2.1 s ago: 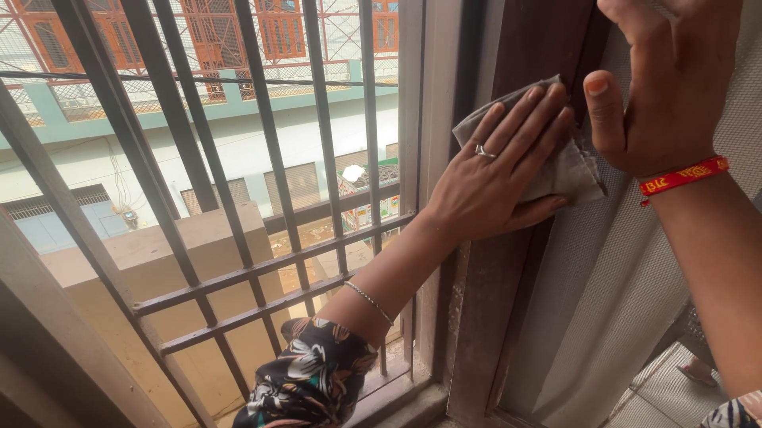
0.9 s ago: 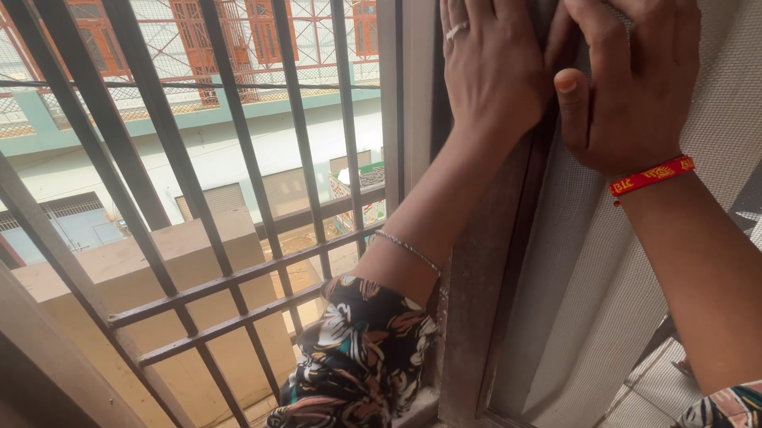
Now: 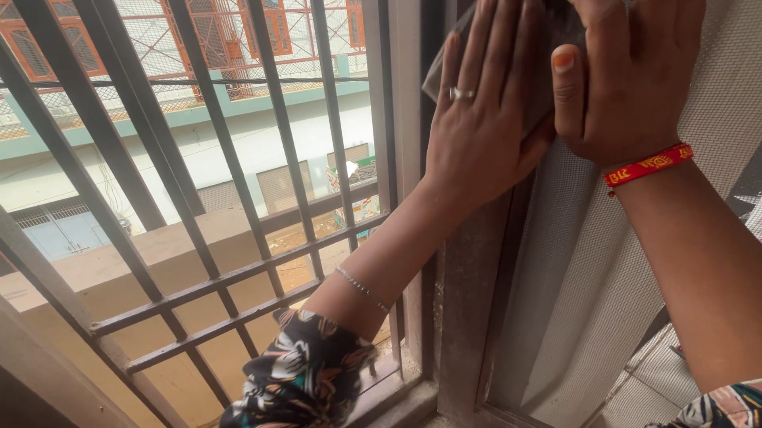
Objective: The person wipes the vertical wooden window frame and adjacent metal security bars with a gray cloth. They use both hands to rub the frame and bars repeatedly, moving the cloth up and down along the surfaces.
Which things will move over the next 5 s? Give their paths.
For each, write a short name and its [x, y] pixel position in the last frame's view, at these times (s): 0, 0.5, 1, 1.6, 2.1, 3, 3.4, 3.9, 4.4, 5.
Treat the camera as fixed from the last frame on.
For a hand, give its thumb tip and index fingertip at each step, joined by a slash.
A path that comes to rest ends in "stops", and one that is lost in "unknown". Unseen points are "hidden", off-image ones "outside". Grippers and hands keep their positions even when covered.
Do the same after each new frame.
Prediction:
gray cloth: [506, 59] [524, 36] [505, 100] [506, 84] [540, 35] [516, 49] [583, 27] [567, 61] [550, 37] [531, 12]
left hand: [554, 112]/[519, 26] [564, 57]/outside [547, 147]/[515, 57] [561, 133]/[533, 40] [560, 77]/outside [512, 96]/[444, 36] [526, 109]/[463, 56] [509, 107]/[457, 57] [500, 105]/[457, 57] [486, 114]/[455, 62]
right hand: [569, 57]/[580, 4] [573, 56]/[576, 6] [571, 53]/outside [555, 86]/[556, 18] [519, 109]/[508, 23] [573, 76]/[548, 44] [559, 52]/[536, 12] [540, 77]/[528, 28] unknown

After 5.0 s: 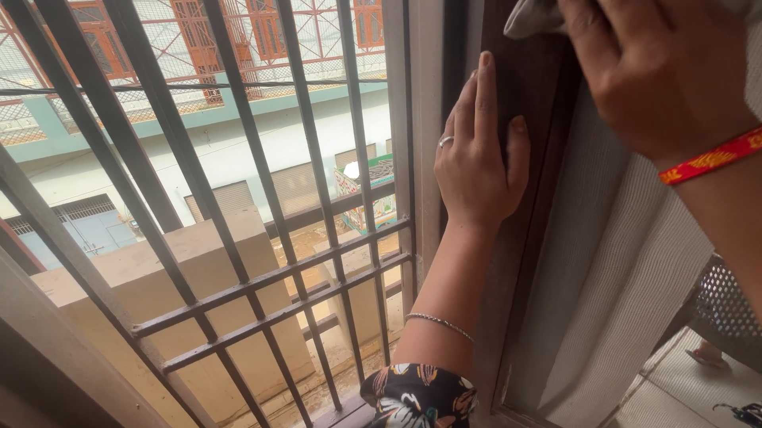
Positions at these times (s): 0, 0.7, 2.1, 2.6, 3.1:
gray cloth: [560, 14] [626, 28] [574, 15] [609, 24] hidden
left hand: [510, 117]/[481, 66] [525, 128]/[484, 70] [560, 139]/[476, 73] [559, 141]/[475, 78] [562, 143]/[465, 71]
right hand: [589, 28]/outside [596, 79]/[564, 51] [571, 51]/[548, 19] [543, 73]/[520, 46] unknown

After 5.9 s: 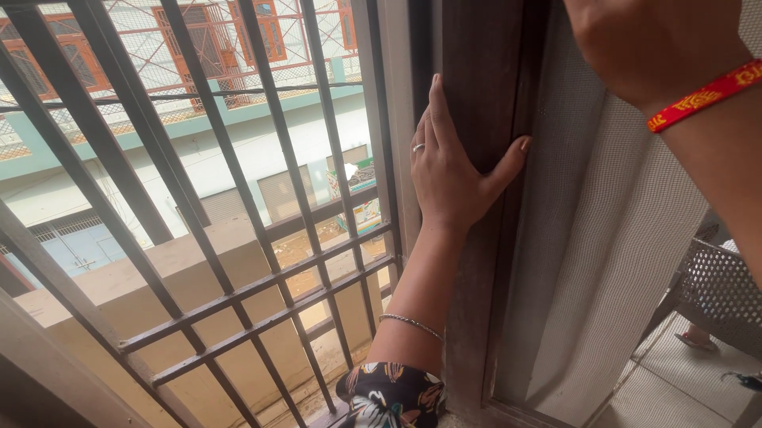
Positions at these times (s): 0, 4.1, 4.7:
gray cloth: hidden outside [614, 28]
right hand: outside/[621, 20] outside [615, 28]/[593, 5]

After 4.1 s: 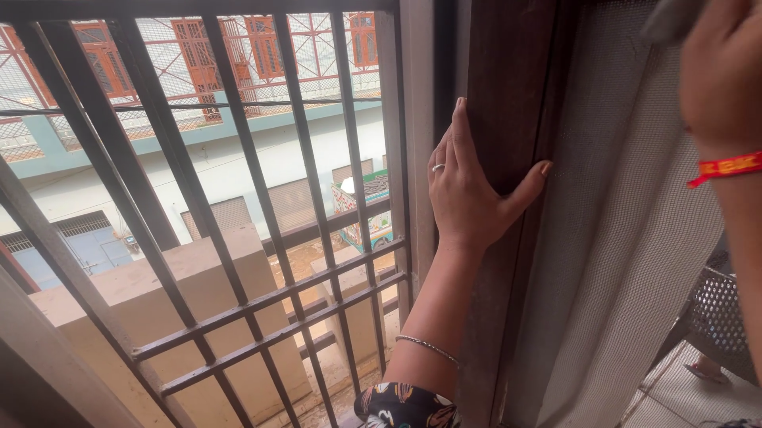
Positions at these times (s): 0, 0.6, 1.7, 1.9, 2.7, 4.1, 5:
gray cloth: [676, 19] [636, 66] [561, 65] [556, 73] [520, 137] [503, 191] [491, 158]
left hand: [544, 167]/[456, 106] [546, 165]/[457, 103] [547, 172]/[463, 104] [539, 197]/[489, 125] [563, 171]/[526, 115] [525, 229]/[504, 178] [523, 201]/[495, 153]
right hand: [670, 26]/outside [637, 65]/[615, 43] [510, 100]/[510, 46] [502, 128]/[501, 76] [470, 219]/[492, 165] [529, 70]/[523, 30] [529, 80]/[521, 42]

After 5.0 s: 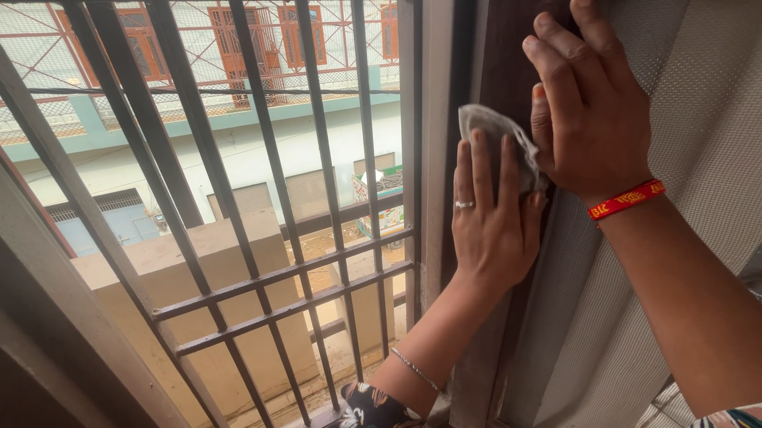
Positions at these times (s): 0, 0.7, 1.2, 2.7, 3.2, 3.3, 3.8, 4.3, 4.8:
gray cloth: [500, 152] [504, 163] [506, 170] [292, 14] [285, 30] [241, 27] [223, 34] [165, 42] [149, 65]
left hand: [529, 195]/[504, 147] [533, 209]/[513, 160] [526, 214]/[522, 170] [353, 20]/[359, 2] [347, 23]/[346, 14] [311, 21]/[312, 18] [270, 22]/[274, 19] [237, 23]/[239, 16] [204, 39]/[208, 24]
right hand: [539, 78]/[533, 40] [548, 69]/[536, 36] [548, 66]/[535, 32] [554, 74]/[536, 37] [552, 70]/[537, 36] [551, 71]/[536, 38] [547, 71]/[540, 39] [553, 73]/[543, 41] [553, 68]/[549, 40]

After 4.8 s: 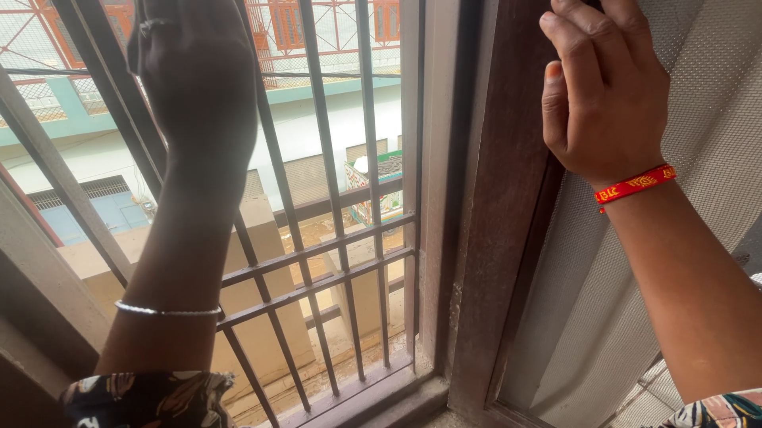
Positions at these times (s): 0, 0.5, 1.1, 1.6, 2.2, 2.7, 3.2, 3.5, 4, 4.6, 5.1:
gray cloth: [141, 48] [226, 53] [249, 91] [248, 63] [256, 56] [268, 126] [286, 190] [269, 125] [278, 193] [322, 150] [312, 37]
left hand: [198, 21]/[202, 5] [250, 116]/[233, 51] [263, 136]/[257, 85] [276, 90]/[261, 55] [269, 71]/[225, 28] [288, 149]/[244, 106] [307, 210]/[273, 189] [291, 150]/[247, 115] [291, 205]/[263, 182] [342, 163]/[316, 148] [326, 79]/[289, 26]

